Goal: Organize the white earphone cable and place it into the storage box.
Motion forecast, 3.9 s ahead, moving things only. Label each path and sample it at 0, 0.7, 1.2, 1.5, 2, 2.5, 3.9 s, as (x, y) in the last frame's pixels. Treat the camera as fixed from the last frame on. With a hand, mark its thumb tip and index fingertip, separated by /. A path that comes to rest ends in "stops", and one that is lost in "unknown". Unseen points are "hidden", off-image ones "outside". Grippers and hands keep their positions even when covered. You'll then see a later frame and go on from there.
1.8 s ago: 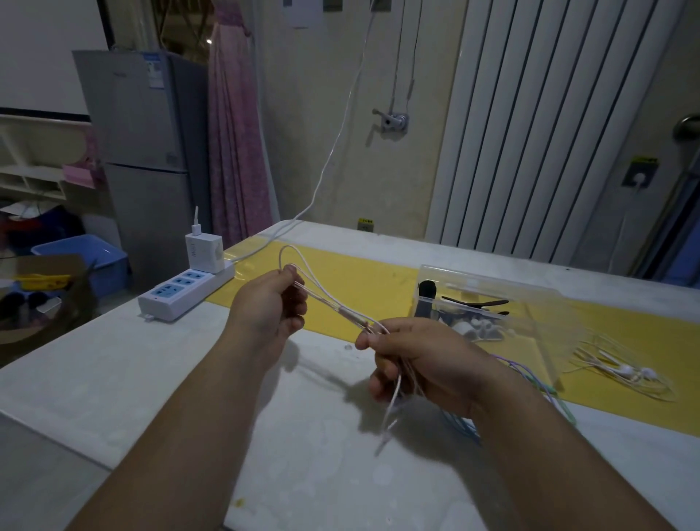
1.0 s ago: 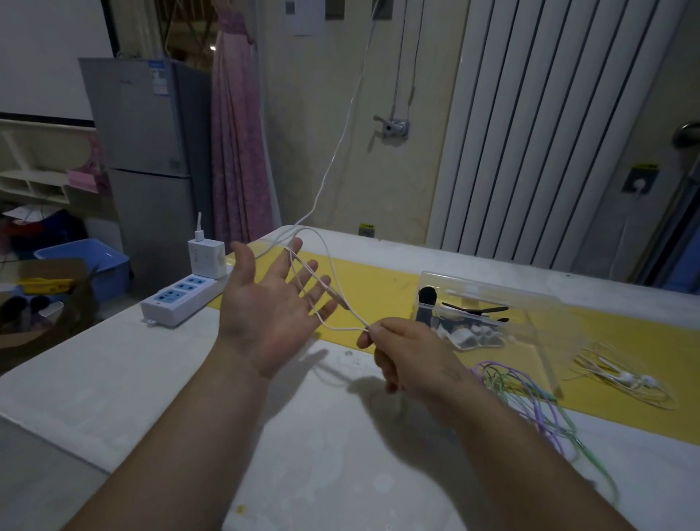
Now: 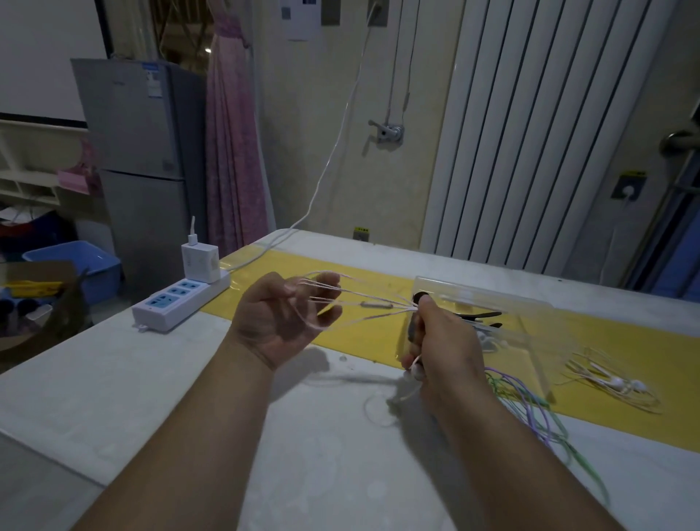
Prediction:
white earphones with cable: (370, 305) (327, 328) (361, 343) (366, 366) (370, 365) (383, 319) (379, 317)
left hand: (304, 292)/(319, 288) (266, 264)/(294, 261) (319, 275)/(325, 300) (358, 296)/(337, 325) (374, 311)/(346, 339) (379, 310)/(378, 306) (346, 280)/(350, 278)
right hand: (422, 295)/(419, 329) (362, 338)/(365, 365) (398, 316)/(392, 336) (385, 320)/(385, 310) (375, 319)/(377, 328) (407, 303)/(402, 310) (400, 325)/(393, 325)

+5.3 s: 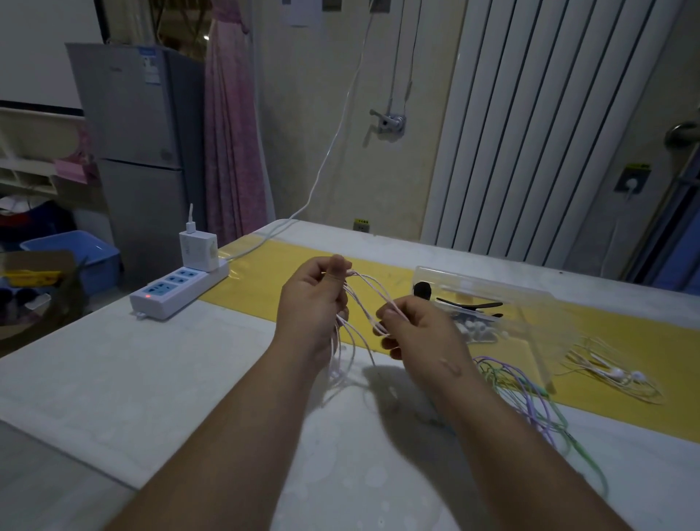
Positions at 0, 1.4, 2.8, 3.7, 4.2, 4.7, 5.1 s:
white earphones with cable: (358, 320) (365, 325) (392, 377) (420, 383) (437, 380) (441, 395) (510, 421)
left hand: (344, 255)/(350, 267) (347, 261)/(345, 280) (399, 335)/(383, 341) (401, 369)/(409, 355) (414, 365)/(423, 359) (385, 343)/(411, 346) (487, 333)/(510, 333)
right hand: (386, 308)/(378, 319) (360, 319)/(347, 357) (390, 380)/(395, 372) (419, 393)/(410, 378) (425, 395)/(424, 391) (440, 375)/(432, 378) (545, 355)/(532, 359)

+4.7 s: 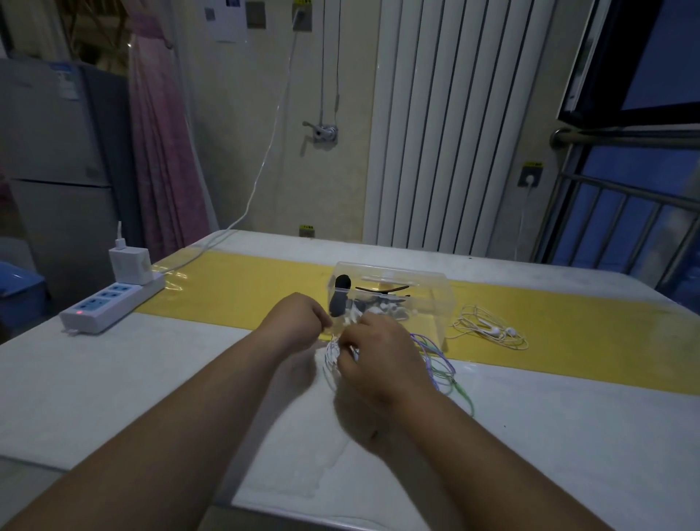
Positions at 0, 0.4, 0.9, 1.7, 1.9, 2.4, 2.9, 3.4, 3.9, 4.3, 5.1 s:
white earphones with cable: (334, 354) (353, 367) stops
white earphones with cable: (489, 328) (489, 328) (489, 328) (499, 338) (513, 339) (469, 266) (291, 289) (260, 335) (270, 306) (283, 311) (270, 316)
left hand: (308, 328)/(331, 328) (384, 308)/(401, 306) (476, 319)/(494, 297) (483, 336)/(478, 331) (493, 337)/(490, 331) (459, 252)/(463, 268) (279, 282)/(286, 289) (237, 305)/(248, 298) (227, 290)/(242, 262) (274, 303)/(261, 247) (231, 266)/(236, 268)
right hand: (346, 345)/(343, 349) (426, 319)/(420, 324) (509, 345)/(508, 320) (518, 335)/(513, 341) (533, 331)/(521, 338) (490, 257)/(475, 268) (300, 281)/(289, 288) (287, 319)/(275, 319) (288, 289)/(276, 297) (292, 265)/(279, 292) (301, 287)/(291, 282)

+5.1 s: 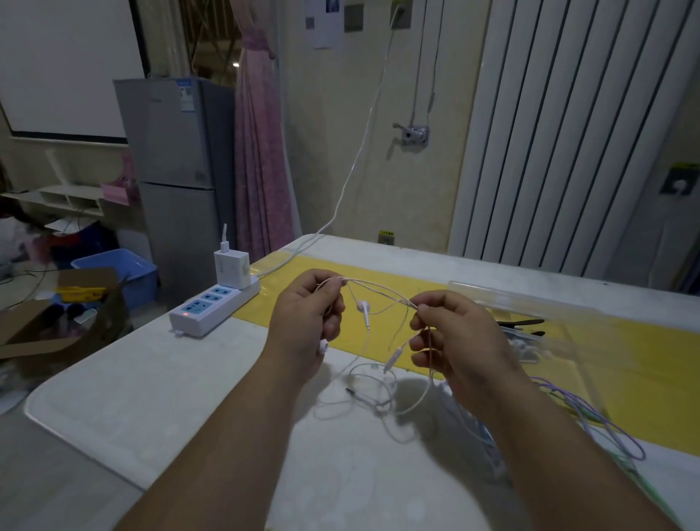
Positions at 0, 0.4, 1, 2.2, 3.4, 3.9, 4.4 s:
white earphones with cable: (377, 345) (373, 344) (365, 354) (381, 372) (389, 359) (405, 352) (387, 358)
left hand: (336, 282)/(343, 285) (342, 283)/(351, 288) (339, 285)/(347, 289) (335, 288)/(343, 294) (357, 298)/(360, 285) (354, 293)/(363, 295) (339, 290)/(343, 292)
right hand: (418, 314)/(408, 308) (393, 318)/(403, 294) (400, 336)/(386, 320) (428, 325)/(404, 317) (432, 291)/(419, 297) (452, 290)/(438, 296) (406, 306)/(402, 323)

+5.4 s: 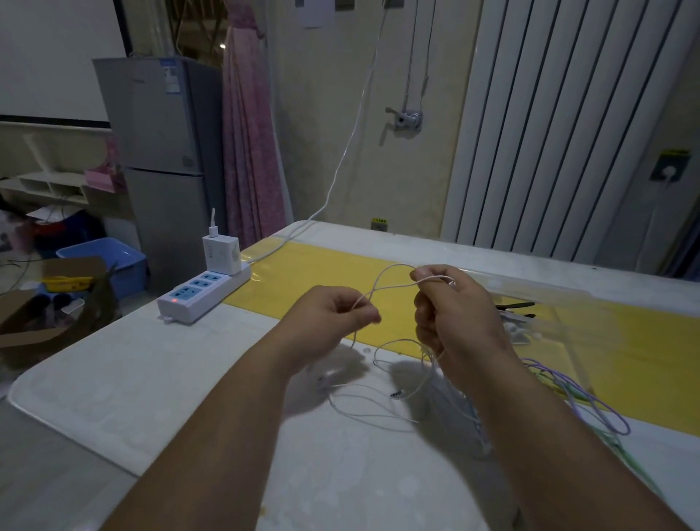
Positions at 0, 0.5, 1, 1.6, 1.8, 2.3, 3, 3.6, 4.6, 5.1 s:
white earphones with cable: (388, 339) (368, 311) (361, 321) (375, 321) (380, 328) (389, 325) (372, 328) (372, 332) (377, 335) (370, 335)
left hand: (375, 307)/(379, 314) (266, 246)/(285, 254) (271, 245)/(286, 249) (275, 249)/(288, 253) (307, 277)/(292, 263) (376, 337)/(384, 325) (357, 288)/(351, 298) (375, 330)/(366, 308) (351, 294)/(356, 270) (302, 273)/(305, 256)
right hand: (419, 274)/(411, 276) (418, 281)/(412, 294) (386, 320)/(383, 312) (398, 288)/(394, 286) (396, 285)/(393, 285) (402, 277)/(399, 281) (389, 298)/(390, 298) (397, 291)/(393, 299) (410, 277)/(404, 286) (418, 275)/(411, 293)

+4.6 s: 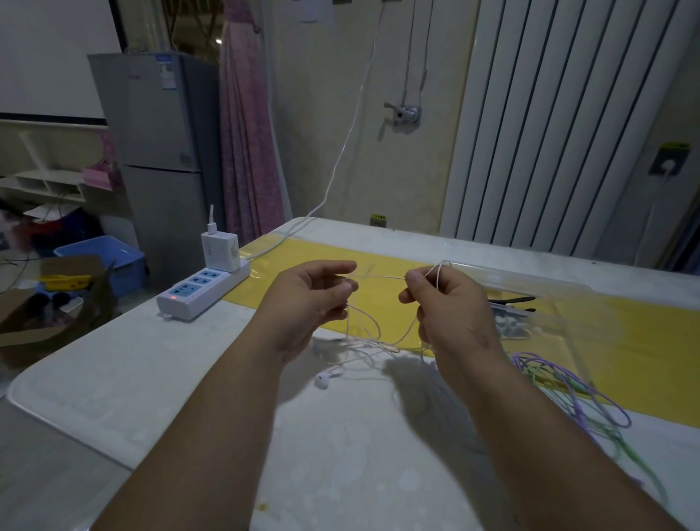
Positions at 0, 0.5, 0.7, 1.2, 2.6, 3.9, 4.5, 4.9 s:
white earphones with cable: (377, 331) (371, 331) (368, 332) (364, 341) (395, 329) (363, 295) (363, 288) (364, 302)
left hand: (351, 290)/(356, 266) (301, 269)/(304, 252) (290, 291)/(293, 272) (328, 267)/(339, 272) (403, 317)/(406, 319) (299, 251)/(311, 279) (295, 258)/(298, 283) (299, 267)/(313, 267)
right hand: (410, 272)/(404, 281) (418, 270)/(411, 288) (410, 272)/(404, 286) (412, 269)/(407, 296) (419, 257)/(406, 274) (444, 240)/(422, 258) (462, 234)/(440, 238) (448, 241)/(430, 250)

